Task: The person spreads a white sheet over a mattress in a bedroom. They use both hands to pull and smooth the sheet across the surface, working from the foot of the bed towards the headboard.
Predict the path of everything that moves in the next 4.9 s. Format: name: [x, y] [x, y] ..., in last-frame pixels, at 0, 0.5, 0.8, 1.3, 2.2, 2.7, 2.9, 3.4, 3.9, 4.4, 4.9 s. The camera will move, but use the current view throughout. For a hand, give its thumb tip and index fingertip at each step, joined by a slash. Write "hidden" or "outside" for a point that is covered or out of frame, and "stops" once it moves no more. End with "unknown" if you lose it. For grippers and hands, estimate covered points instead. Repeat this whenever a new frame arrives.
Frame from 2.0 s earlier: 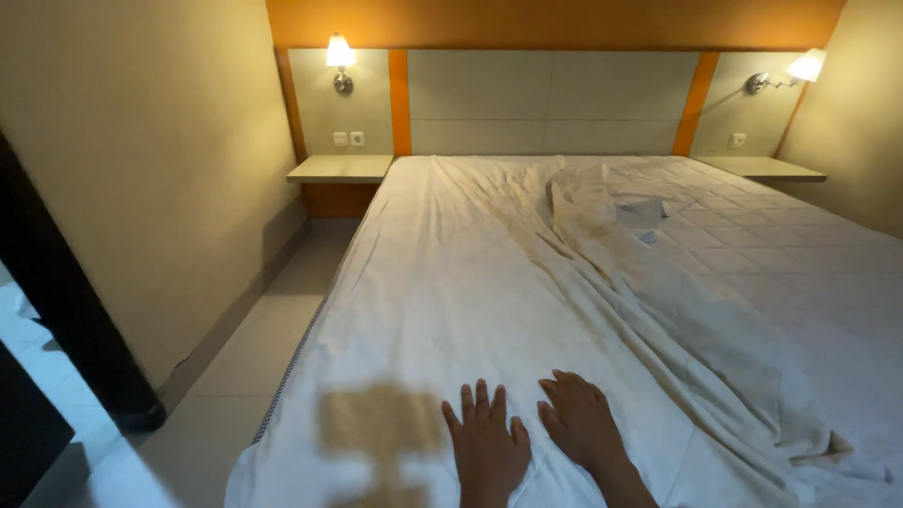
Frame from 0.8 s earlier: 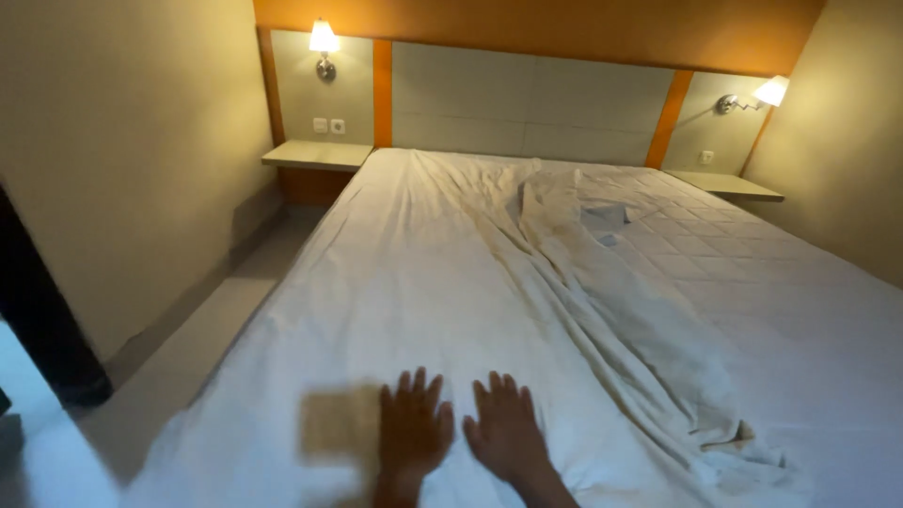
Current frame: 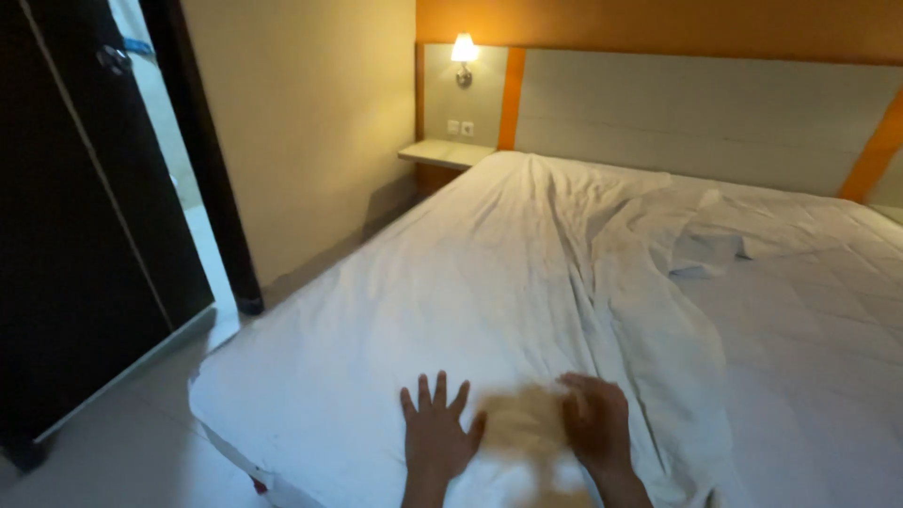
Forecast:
white bed sheet: [494, 303] [492, 304] [492, 310] [486, 305] [477, 304] [499, 306] [506, 320] [534, 324] [549, 334] [544, 333] [553, 331]
left hand: [482, 416]/[461, 381] [468, 412]/[453, 388] [544, 442]/[514, 405] [572, 471]/[540, 423] [534, 475]/[519, 433] [564, 465]/[535, 433] [651, 504]/[618, 450] [665, 484]/[619, 444] [694, 493]/[654, 454] [689, 503]/[653, 464] outside/[656, 468]
right hand: [567, 400]/[561, 381] [553, 396]/[548, 392] [585, 418]/[579, 407] [581, 480]/[590, 443] [550, 490]/[562, 449] [616, 476]/[617, 446] [692, 456]/[687, 426] [665, 475]/[653, 426] [687, 469]/[679, 447] [688, 472]/[662, 435] [684, 460]/[664, 439]

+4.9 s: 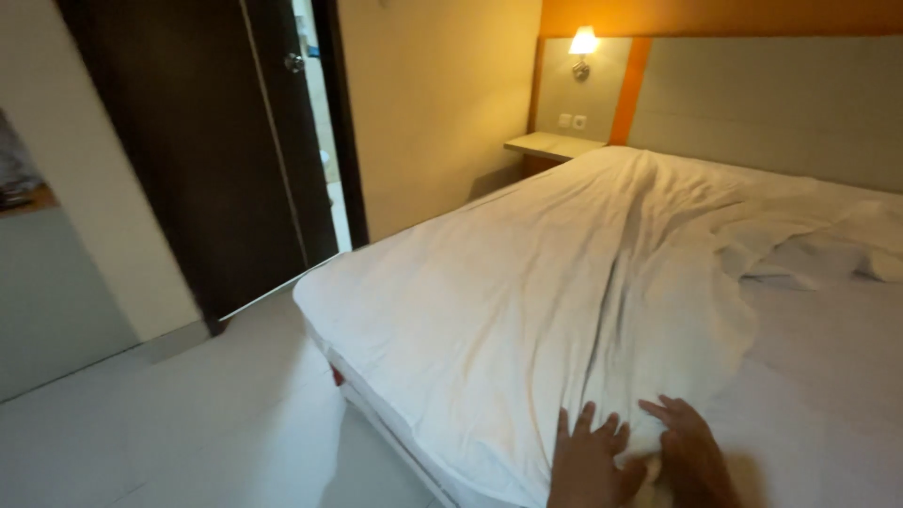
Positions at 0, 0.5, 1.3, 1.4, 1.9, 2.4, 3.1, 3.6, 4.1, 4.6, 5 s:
white bed sheet: [550, 289] [554, 280] [526, 293] [526, 290] [530, 282] [522, 275] [509, 285] [524, 279] [576, 293] [585, 300] [589, 300]
left hand: [639, 462]/[622, 423] [633, 465]/[621, 424] [625, 465]/[601, 414] [625, 462]/[594, 405] [613, 451]/[592, 404] [609, 447]/[601, 412] [603, 452]/[605, 415] [605, 452]/[601, 418] [625, 458]/[624, 438] [638, 481]/[639, 465] [639, 481]/[634, 449]
right hand: [660, 429]/[644, 405] [649, 432]/[643, 402] [632, 426]/[638, 390] [631, 426]/[637, 387] [629, 427]/[635, 408] [634, 428]/[633, 410] [619, 433]/[626, 391] [625, 432]/[630, 394] [642, 451]/[647, 425] [656, 467]/[668, 434] [712, 469]/[698, 427]

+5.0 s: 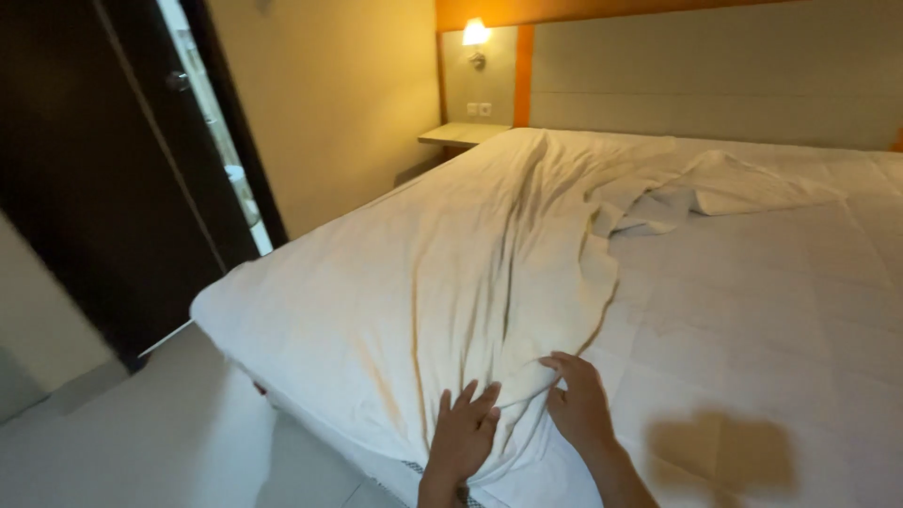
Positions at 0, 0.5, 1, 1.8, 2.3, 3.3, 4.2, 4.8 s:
white bed sheet: [451, 268] [450, 262] [448, 256] [442, 239] [409, 241] [424, 236] [425, 242] [433, 249]
left hand: [498, 410]/[499, 387] [505, 426]/[489, 380] [543, 391]/[527, 337] [579, 386]/[564, 346] [509, 323]/[505, 305] [422, 308]/[418, 293] [496, 346]/[487, 322] [506, 367]/[515, 354]
right hand: [556, 391]/[544, 359] [565, 391]/[553, 353] [582, 377]/[572, 338] [566, 332]/[581, 307] [526, 306]/[533, 288] [432, 280]/[443, 265] [508, 323]/[514, 299] [537, 358]/[533, 332]

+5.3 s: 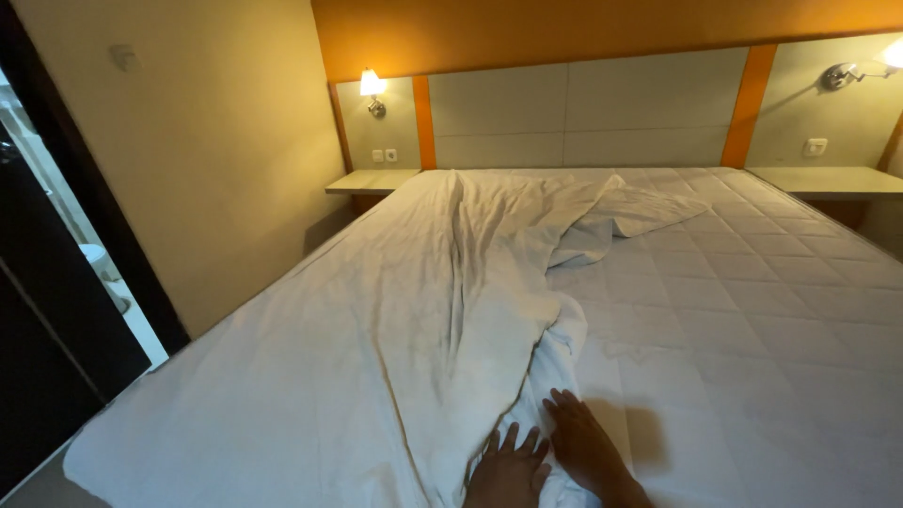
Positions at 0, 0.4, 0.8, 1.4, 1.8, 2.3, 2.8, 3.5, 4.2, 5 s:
white bed sheet: [395, 325] [394, 329] [399, 325] [411, 342] [413, 349] [436, 361] [441, 364] [431, 371] [447, 377] [445, 362]
left hand: [547, 473]/[545, 445] [585, 485]/[547, 432] [578, 481]/[536, 440] [595, 487]/[577, 458] outside/[612, 479] outside/[598, 479] outside/[612, 489] outside/[632, 507] outside [716, 504]/[682, 460]
right hand: [559, 437]/[547, 405] [559, 415]/[558, 385] [553, 432]/[546, 394] [598, 453]/[589, 421] [627, 472]/[620, 440] [618, 475]/[606, 432] [640, 488]/[621, 446] [676, 506]/[657, 465] outside [719, 479]/[702, 442]

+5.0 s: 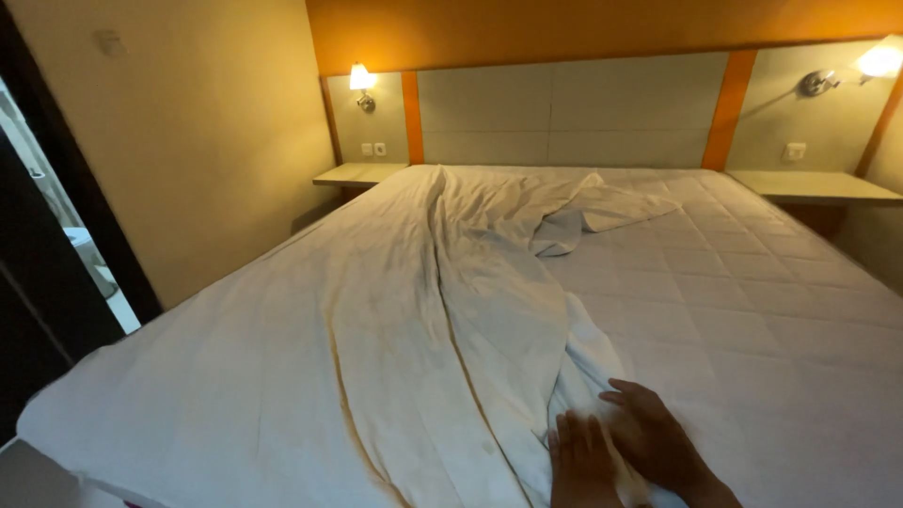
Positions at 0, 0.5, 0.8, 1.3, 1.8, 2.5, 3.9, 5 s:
white bed sheet: [381, 325] [395, 313] [398, 307] [399, 323] [397, 318] [416, 318] [399, 322] [395, 313]
left hand: [616, 452]/[590, 414] [601, 458]/[590, 429] [644, 487]/[581, 417] outside/[619, 436] [655, 469]/[609, 399] [674, 471]/[646, 423] [522, 434]/[495, 401] [536, 424]/[503, 392]
right hand: [616, 428]/[605, 396] [602, 428]/[583, 394] [601, 429]/[583, 398] [626, 446]/[610, 417] [635, 406]/[635, 371] [666, 438]/[649, 404] [527, 431]/[522, 404] [544, 407]/[540, 371]

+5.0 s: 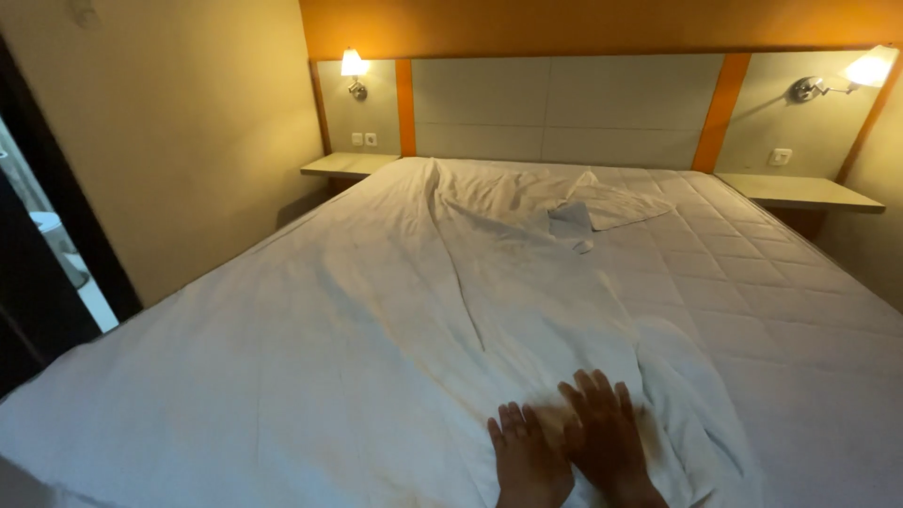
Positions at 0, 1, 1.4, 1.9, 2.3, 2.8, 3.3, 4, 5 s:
white bed sheet: [409, 317] [433, 288] [431, 283] [435, 284] [429, 289] [402, 334] [395, 332] [432, 299] [461, 339]
left hand: [561, 438]/[524, 404] [558, 388]/[543, 358] [599, 378]/[579, 351] [604, 390]/[583, 362] [606, 414]/[593, 388] [610, 461]/[601, 437] [612, 474]/[604, 436] [606, 480]/[600, 442] [629, 499]/[617, 447]
right hand: [568, 420]/[564, 381] [593, 373]/[593, 344] [613, 375]/[618, 348] [611, 387]/[620, 354] [622, 404]/[625, 371] [620, 432]/[613, 399] [643, 426]/[642, 397] [647, 435]/[645, 404] [625, 473]/[619, 434]

